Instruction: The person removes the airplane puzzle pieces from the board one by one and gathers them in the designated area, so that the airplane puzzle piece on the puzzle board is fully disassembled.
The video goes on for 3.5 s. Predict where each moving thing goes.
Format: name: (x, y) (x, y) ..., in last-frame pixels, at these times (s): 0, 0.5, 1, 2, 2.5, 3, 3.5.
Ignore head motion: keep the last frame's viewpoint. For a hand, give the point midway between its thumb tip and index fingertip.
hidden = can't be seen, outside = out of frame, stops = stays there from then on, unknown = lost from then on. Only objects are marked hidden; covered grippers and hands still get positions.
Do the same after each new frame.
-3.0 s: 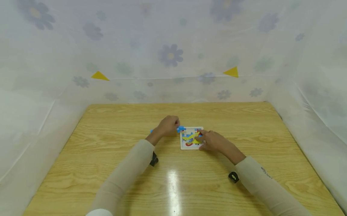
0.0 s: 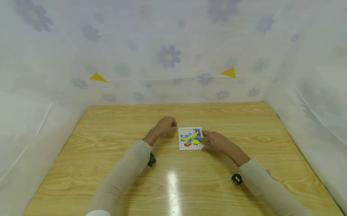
left hand: (178, 128) (189, 130) (193, 131) (197, 133) (197, 133) (197, 130) (196, 128)

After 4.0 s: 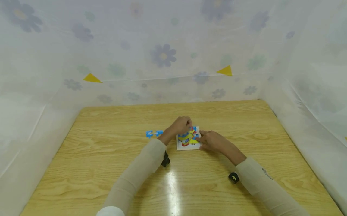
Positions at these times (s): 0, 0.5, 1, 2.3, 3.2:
puzzle piece with red and yellow airplane tail: (192, 130) (185, 130) (178, 130) (169, 133) (169, 133)
left hand: (192, 126) (185, 126) (177, 126) (169, 130) (173, 129)

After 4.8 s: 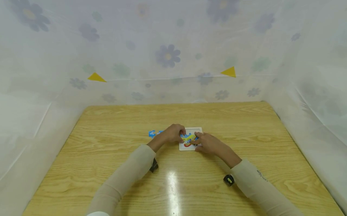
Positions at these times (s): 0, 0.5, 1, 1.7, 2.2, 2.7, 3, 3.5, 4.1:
puzzle piece with yellow wing tip: (185, 139) (185, 139) (185, 138) (180, 138) (169, 138) (159, 140) (156, 141) (153, 142) (152, 143)
left hand: (186, 139) (186, 138) (187, 135) (182, 135) (170, 134) (161, 136) (157, 137) (154, 138) (154, 139)

